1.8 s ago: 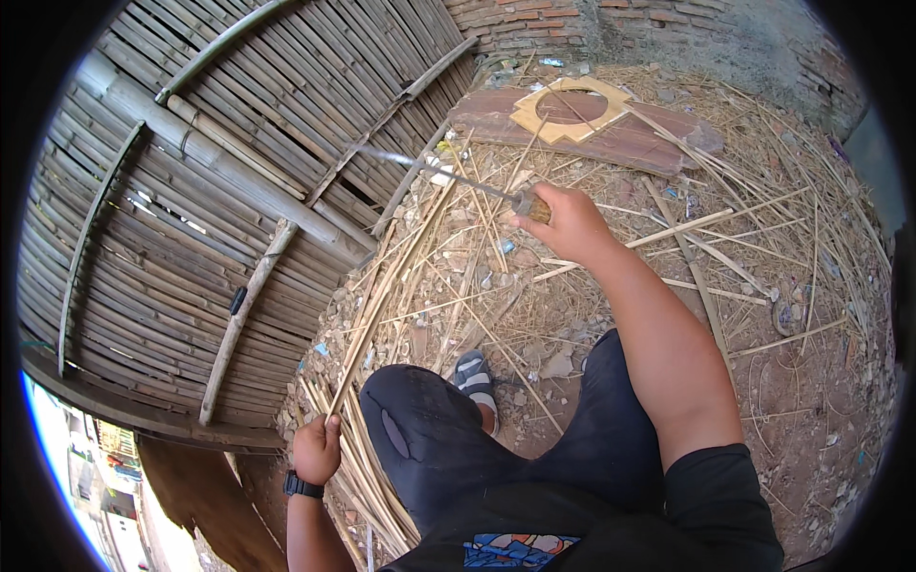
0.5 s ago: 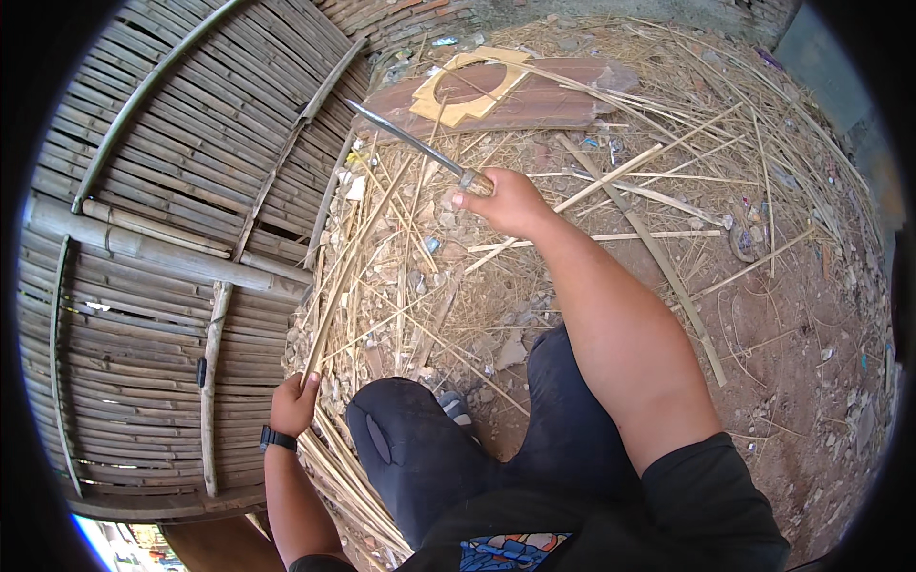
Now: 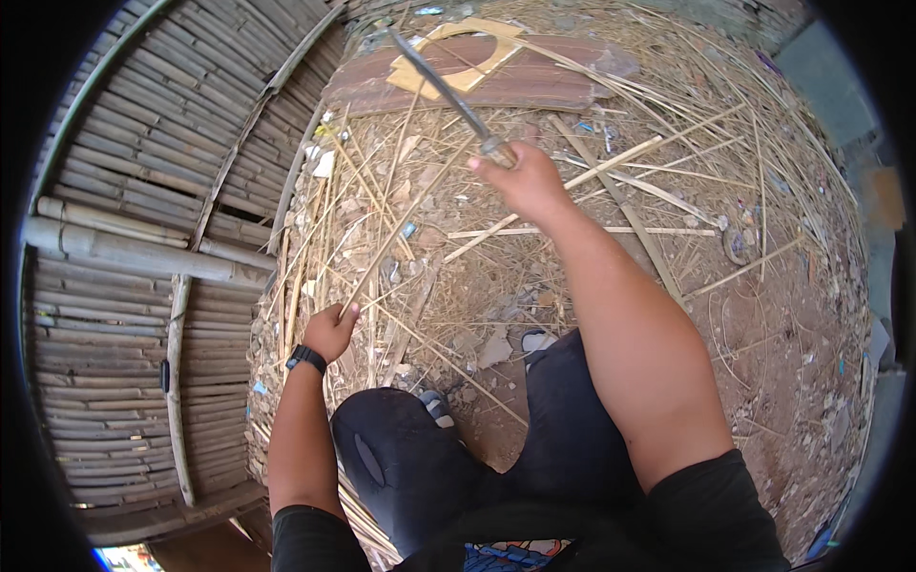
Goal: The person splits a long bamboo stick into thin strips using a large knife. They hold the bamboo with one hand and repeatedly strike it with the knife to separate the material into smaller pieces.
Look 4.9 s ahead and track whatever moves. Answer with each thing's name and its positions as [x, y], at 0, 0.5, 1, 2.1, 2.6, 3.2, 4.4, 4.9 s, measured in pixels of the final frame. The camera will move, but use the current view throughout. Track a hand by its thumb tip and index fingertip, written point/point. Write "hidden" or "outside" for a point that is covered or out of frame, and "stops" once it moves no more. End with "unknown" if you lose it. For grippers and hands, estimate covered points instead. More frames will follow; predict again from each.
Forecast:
large knife with wooden handle: [458, 103] [485, 108] [434, 102] [623, 211] [688, 316] [678, 311] [719, 214] [498, 202]
thin pale bamboo strip: [391, 237] [350, 386] [240, 279] [302, 288] stops
long wide bamboo slat: [634, 222] [634, 222] [634, 222] [634, 222] [634, 222] [634, 222] [643, 229] [456, 210]
left hand: [355, 308]/[344, 324] [321, 429]/[317, 439] [234, 322]/[232, 315] [355, 503]/[395, 487] [303, 508]/[353, 479] [329, 514]/[386, 496] [317, 524]/[302, 457] [319, 444]/[255, 308]
right hand: [473, 164]/[499, 172] [498, 158]/[517, 166] [453, 160]/[485, 163] [647, 264]/[666, 250] [679, 358]/[692, 352] [686, 357]/[694, 349] [701, 301]/[698, 287] [469, 288]/[461, 286]

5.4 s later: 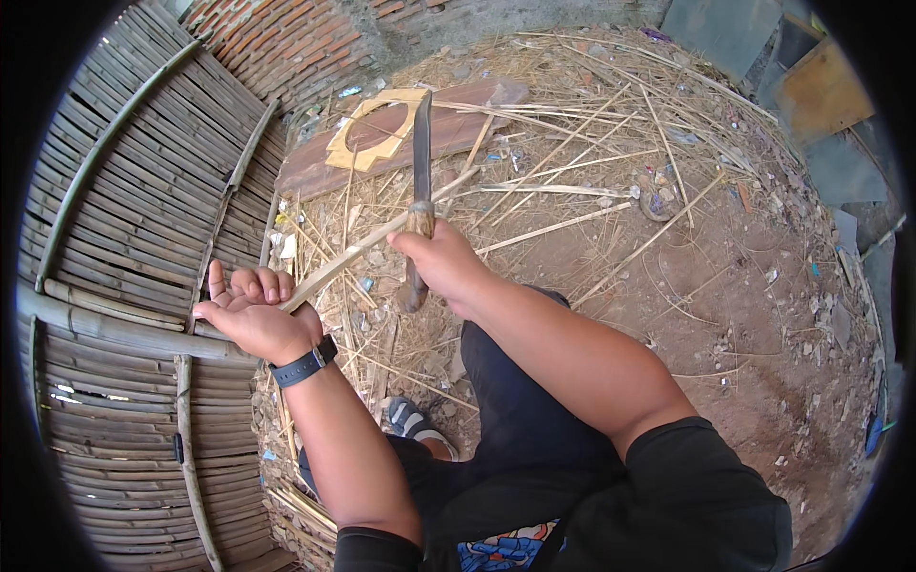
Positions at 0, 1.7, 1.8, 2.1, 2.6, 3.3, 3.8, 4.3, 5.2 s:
large knife with wooden handle: [422, 189] [376, 189] [367, 203] [301, 290] [334, 353] [330, 360] [374, 360] [335, 381] [288, 364]
long wide bamboo slat: [365, 243] [228, 394] [222, 395] [215, 372] [209, 379] [218, 391] [221, 401] [218, 393] [221, 390]
left hand: [191, 310]/[219, 257] [55, 414]/[71, 424] [56, 419]/[70, 425] [49, 386]/[63, 387] [55, 400]/[67, 408] [59, 419]/[66, 423] unknown
right hand: [395, 240]/[404, 245] [375, 241]/[386, 231] [374, 254]/[387, 242] [327, 338]/[351, 332] [354, 391]/[358, 380] [353, 398]/[353, 386] [394, 398]/[400, 392] [351, 407]/[353, 396] [325, 407]/[327, 394]

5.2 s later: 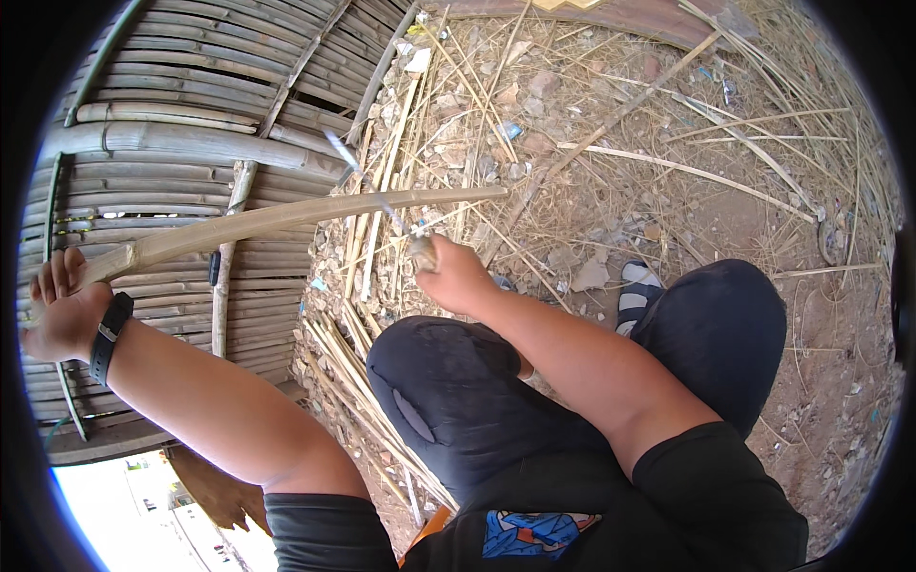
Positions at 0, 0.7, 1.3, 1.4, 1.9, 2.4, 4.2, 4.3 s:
large knife with wooden handle: [386, 204] [302, 229] [345, 205] [325, 223] [337, 230] [382, 214] [450, 231] [415, 222]
long wide bamboo slat: [279, 216] [268, 213] [270, 213] [268, 214] [285, 236] [287, 252] [307, 249] [308, 250]
right hand: [420, 276]/[427, 256] [374, 289]/[375, 267] [402, 276]/[401, 250] [407, 282]/[405, 256] [392, 289]/[391, 265] [428, 281]/[424, 265] [458, 274]/[460, 263] [441, 277]/[442, 265]

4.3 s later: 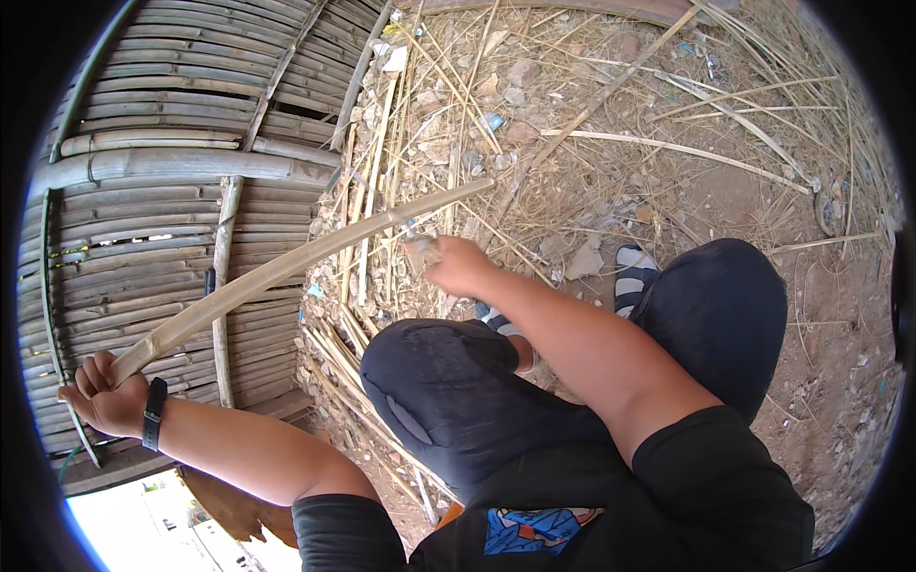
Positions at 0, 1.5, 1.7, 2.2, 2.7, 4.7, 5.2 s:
large knife with wooden handle: [401, 223] [329, 248] [452, 222] [388, 228] [328, 225] [506, 212] [448, 215]
long wide bamboo slat: [296, 260] [288, 218] [287, 223] [288, 212] [285, 198] [287, 223] [282, 227]
left hand: [65, 386]/[84, 398] [77, 311]/[43, 283] [78, 312]/[43, 289] [76, 307]/[41, 283] [58, 283]/[44, 262] unknown
right hand: [432, 276]/[432, 264] [402, 293]/[400, 269] [455, 275]/[464, 259] [419, 290]/[420, 269] [399, 280]/[397, 259] [494, 264]/[505, 255] [466, 270]/[471, 251]

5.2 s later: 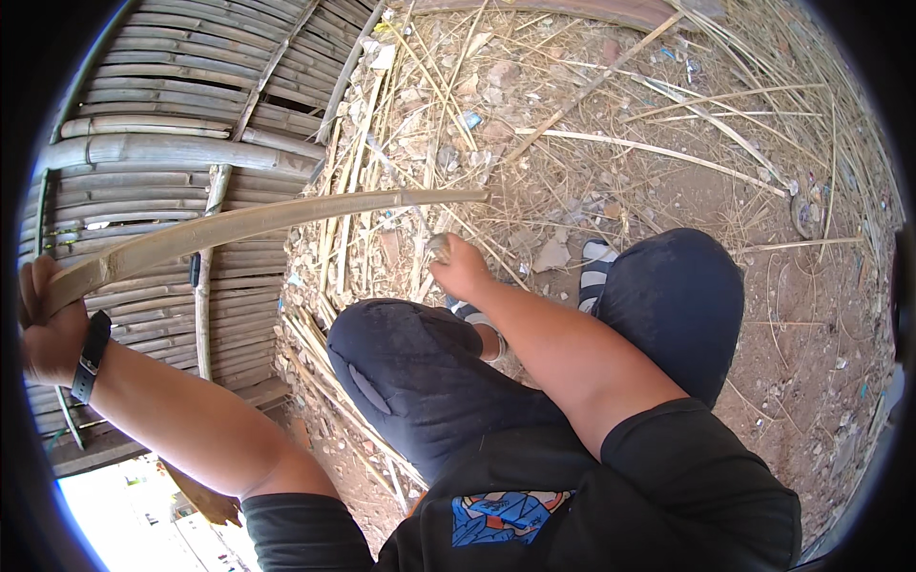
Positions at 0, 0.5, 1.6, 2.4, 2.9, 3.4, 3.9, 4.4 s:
large knife with wooden handle: [415, 209] [315, 211] [312, 227] [419, 209] [422, 213] [427, 228] [317, 242] [303, 231]
right hand: [431, 261]/[436, 243] [363, 268]/[362, 247] [384, 280]/[384, 259] [432, 266]/[437, 256] [438, 268]/[443, 257] [434, 276]/[436, 262] [396, 281]/[395, 262] [374, 280]/[375, 259]

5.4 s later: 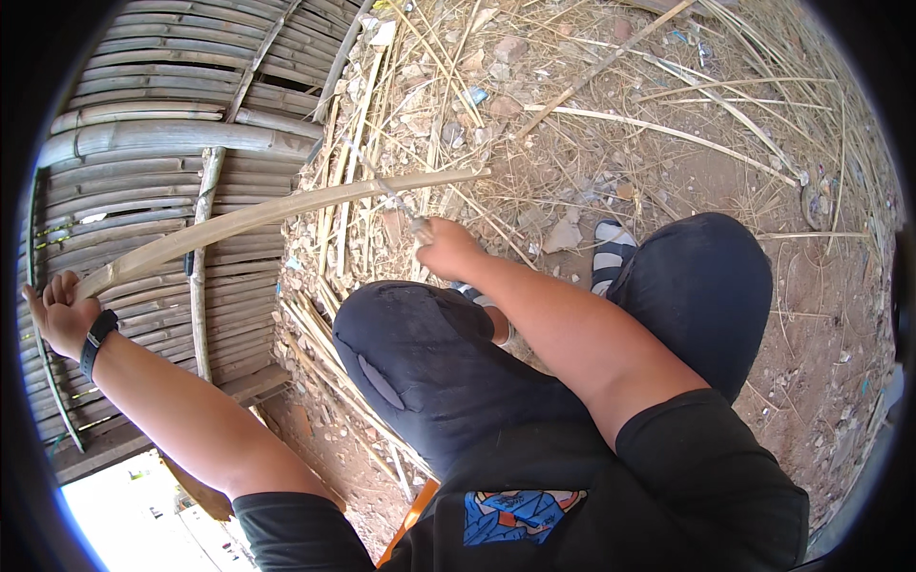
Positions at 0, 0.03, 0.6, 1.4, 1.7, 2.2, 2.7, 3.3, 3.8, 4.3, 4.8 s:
large knife with wooden handle: [394, 199] [374, 193] [431, 195] [300, 178] [380, 164] [430, 178] [398, 175] [341, 190] [461, 199] [459, 197] [423, 199]
long wide bamboo slat: [269, 212] [272, 209] [269, 200] [202, 214] [216, 207] [246, 199] [251, 205] [255, 207] [268, 212] [273, 212] [265, 205]
right hand: [422, 253]/[427, 238] [405, 257]/[410, 240] [448, 250]/[455, 231] [382, 234]/[366, 210] [412, 233]/[413, 215] [438, 240]/[443, 228] [442, 240]/[450, 222] [407, 247]/[409, 227] [478, 251]/[489, 240] [472, 254]/[482, 240] [438, 255]/[442, 235]

